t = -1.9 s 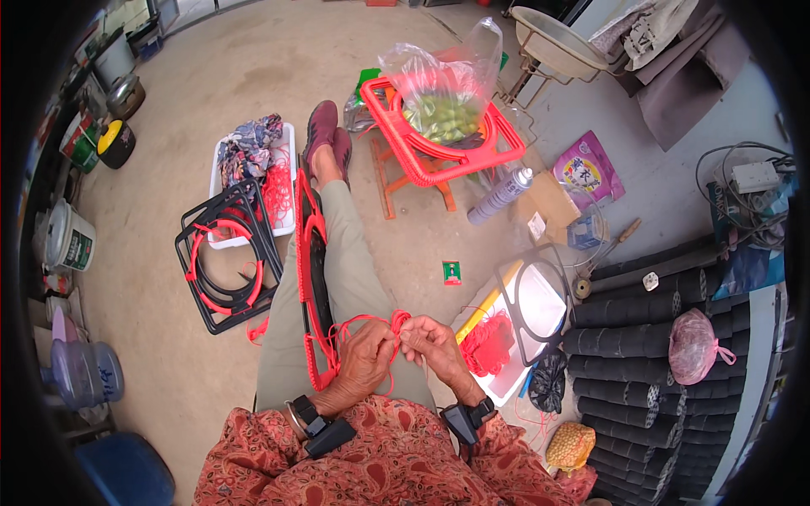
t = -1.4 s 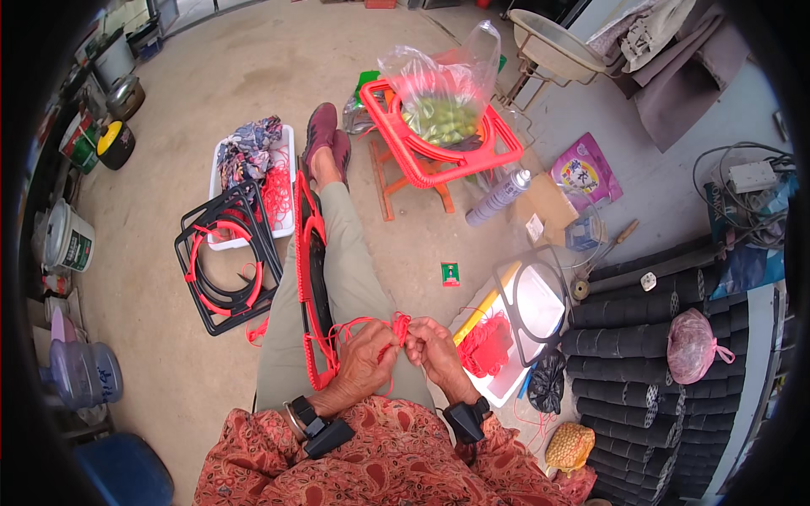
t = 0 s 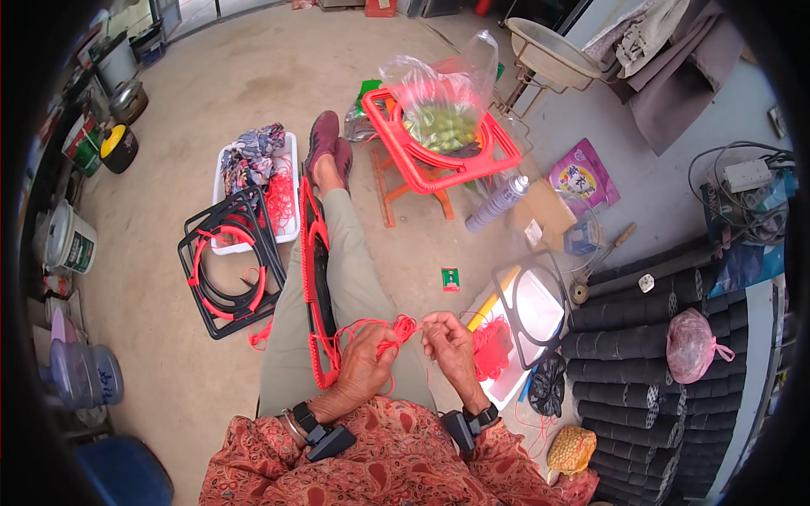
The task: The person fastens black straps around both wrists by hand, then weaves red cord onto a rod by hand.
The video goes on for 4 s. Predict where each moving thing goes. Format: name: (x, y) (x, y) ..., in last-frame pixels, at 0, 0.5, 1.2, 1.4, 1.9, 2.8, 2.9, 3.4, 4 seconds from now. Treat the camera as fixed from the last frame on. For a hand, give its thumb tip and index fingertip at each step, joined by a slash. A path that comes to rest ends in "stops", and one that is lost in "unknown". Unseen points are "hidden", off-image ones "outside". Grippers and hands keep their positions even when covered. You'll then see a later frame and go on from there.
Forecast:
bundle of red cord: (399, 333) (413, 321) (430, 312) (362, 337) (353, 340) (297, 295) (310, 291) (321, 311) (357, 323)
left hand: (393, 349)/(393, 339) (407, 340)/(402, 320) (297, 322)/(307, 323) (310, 325)/(329, 327) (319, 333)/(333, 335) (286, 312)/(293, 300) (293, 322)/(298, 313) (327, 336)/(331, 333) (327, 335)/(340, 334)
right hand: (428, 326)/(423, 321) (410, 338)/(396, 327) (416, 315)/(406, 297) (345, 354)/(341, 339) (346, 362)/(343, 359) (337, 321)/(333, 300) (334, 340)/(331, 330) (336, 358)/(337, 347) (339, 334)/(345, 304)

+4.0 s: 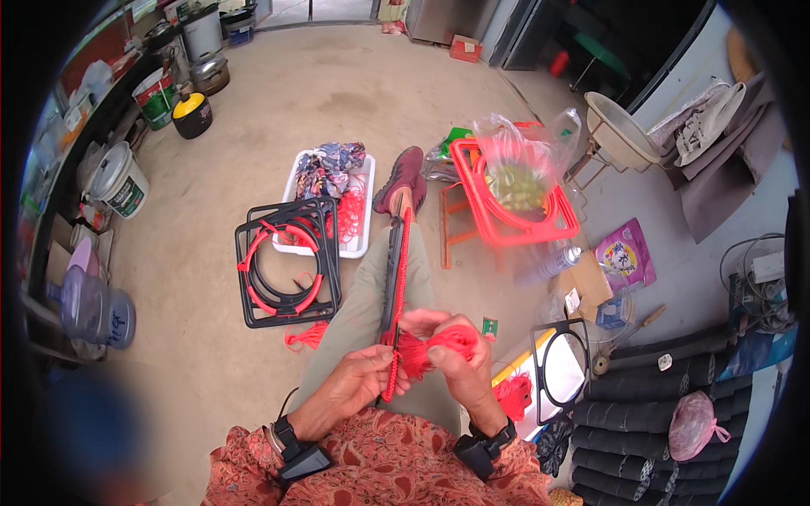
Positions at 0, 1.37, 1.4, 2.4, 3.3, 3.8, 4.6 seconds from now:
bundle of red cord: (437, 347) (413, 352) (406, 353) (410, 387) (356, 328) (455, 333) (426, 352)
left hand: (389, 353)/(400, 354) (400, 357)/(412, 346) (401, 358)/(412, 346) (361, 331)/(366, 343) (345, 318)/(340, 326) (354, 315)/(359, 324) (386, 345)/(391, 343)
right hand: (419, 353)/(429, 329) (394, 369)/(395, 379) (384, 373)/(384, 379) (399, 402)/(404, 387) (375, 342)/(376, 324) (504, 310)/(489, 313) (402, 360)/(399, 349)

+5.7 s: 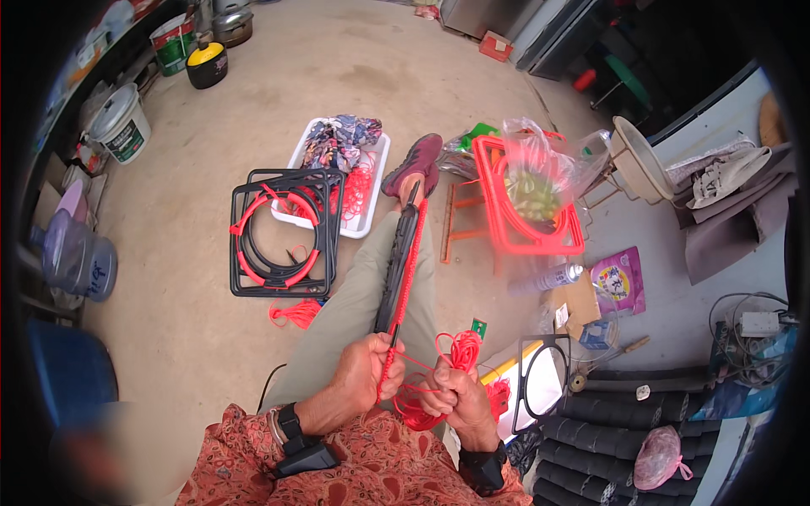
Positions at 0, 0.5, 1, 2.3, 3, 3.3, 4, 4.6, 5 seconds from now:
bundle of red cord: (449, 373) (463, 350) (386, 295) (430, 334) (522, 382) (473, 399) (359, 385) (508, 353) (553, 340)
black rod frame wrapped in red cord: (400, 281) (396, 286) (402, 297) (402, 289) (406, 286) (407, 288) (408, 292) (395, 287) (395, 287)
left hand: (386, 342)/(398, 347) (364, 331)/(374, 329) (367, 297)/(368, 288) (382, 344)/(396, 351) (390, 348)/(403, 354) (395, 351)/(409, 355) (393, 398)/(410, 382) (384, 322)/(386, 328) (361, 308)/(363, 323)
right hand: (439, 372)/(453, 387) (448, 340)/(456, 318) (404, 305)/(414, 241) (454, 347)/(454, 341) (596, 345)/(573, 338) (456, 412)/(456, 397) (344, 396)/(339, 402) (524, 314)/(514, 291) (577, 323)/(574, 324)

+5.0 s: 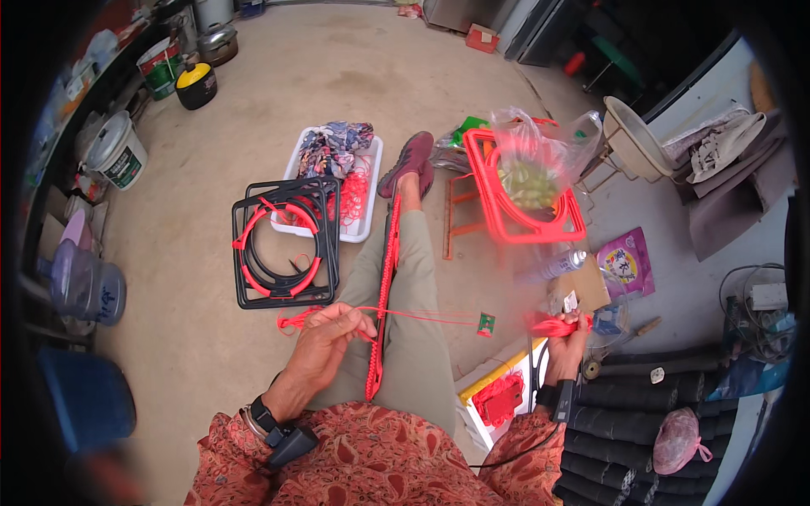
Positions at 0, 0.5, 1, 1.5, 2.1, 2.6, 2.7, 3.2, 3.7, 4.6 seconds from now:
bundle of red cord: (558, 328) (404, 379) (387, 369) (366, 348) (388, 335) (544, 377) (546, 377) (420, 361) (473, 377) (472, 353)
left hand: (356, 311)/(359, 326) (333, 296)/(343, 311) (339, 314)/(344, 324) (356, 330)/(350, 333) (341, 309)/(349, 317) (369, 334)/(383, 346) (375, 337)/(392, 346) (374, 338)/(389, 341) (374, 334)/(397, 340) (372, 338)/(387, 343)
right hand: (582, 308)/(579, 309) (397, 393)/(399, 364) (390, 377)/(385, 361) (379, 365)/(382, 348) (380, 349)/(383, 335) (588, 345)/(577, 351) (542, 358)/(545, 356) (403, 368)/(401, 377) (466, 372)/(474, 393) (462, 337)/(466, 351)

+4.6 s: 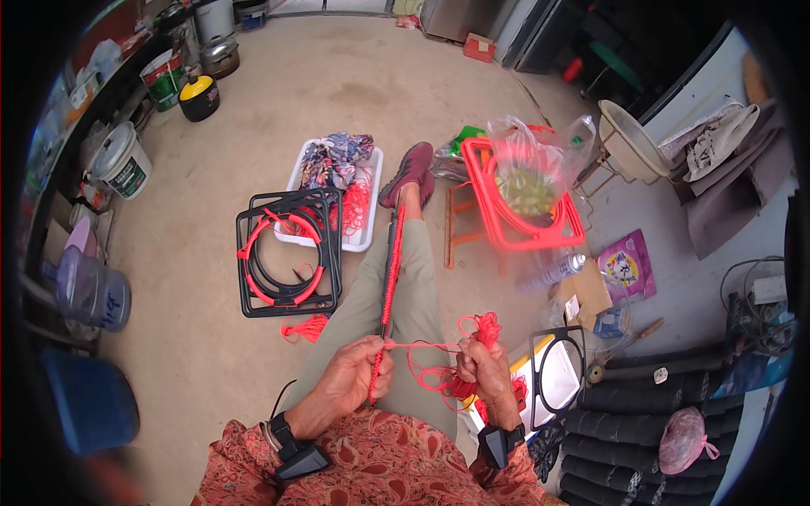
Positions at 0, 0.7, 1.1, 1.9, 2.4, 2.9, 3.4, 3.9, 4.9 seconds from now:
bundle of red cord: (473, 357) (393, 306) (373, 295) (375, 319) (442, 335) (521, 373) (438, 371) (432, 371) (350, 406)
left hand: (375, 341)/(390, 347) (374, 305)/(363, 266) (350, 298)/(352, 293) (377, 364)/(381, 357) (382, 351)/(396, 351) (380, 350)/(396, 347) (375, 348)/(389, 347) (380, 347)/(395, 349) (379, 340)/(401, 337)
right hand: (464, 341)/(467, 355) (406, 324)/(401, 258) (403, 305)/(415, 253) (390, 373)/(385, 366) (466, 332)/(456, 327) (513, 359)/(517, 349) (417, 368)/(420, 379) (411, 370)/(412, 377) (331, 424)/(338, 426)

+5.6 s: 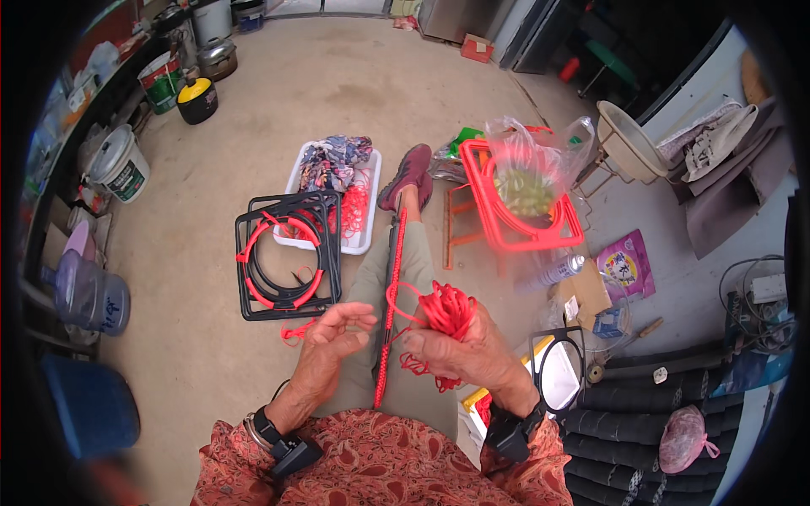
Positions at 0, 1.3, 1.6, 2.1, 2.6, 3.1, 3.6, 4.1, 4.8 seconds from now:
bundle of red cord: (445, 326) (382, 364) (370, 349) (368, 345) (385, 338) (550, 379) (450, 357) (440, 366) (444, 367)
left hand: (368, 336)/(370, 319) (363, 346)/(360, 347) (345, 334)/(343, 336) (346, 325)/(343, 325) (347, 316)/(345, 318) (360, 331)/(371, 335) (380, 348)/(388, 344) (385, 350)/(393, 348) (373, 342)/(387, 350)
right hand: (405, 336)/(404, 345) (385, 378)/(398, 361) (382, 364)/(391, 352) (401, 351)/(404, 334) (380, 348)/(387, 345) (598, 343)/(580, 349) (434, 354)/(427, 347) (424, 360)/(429, 376) (429, 363)/(446, 383)

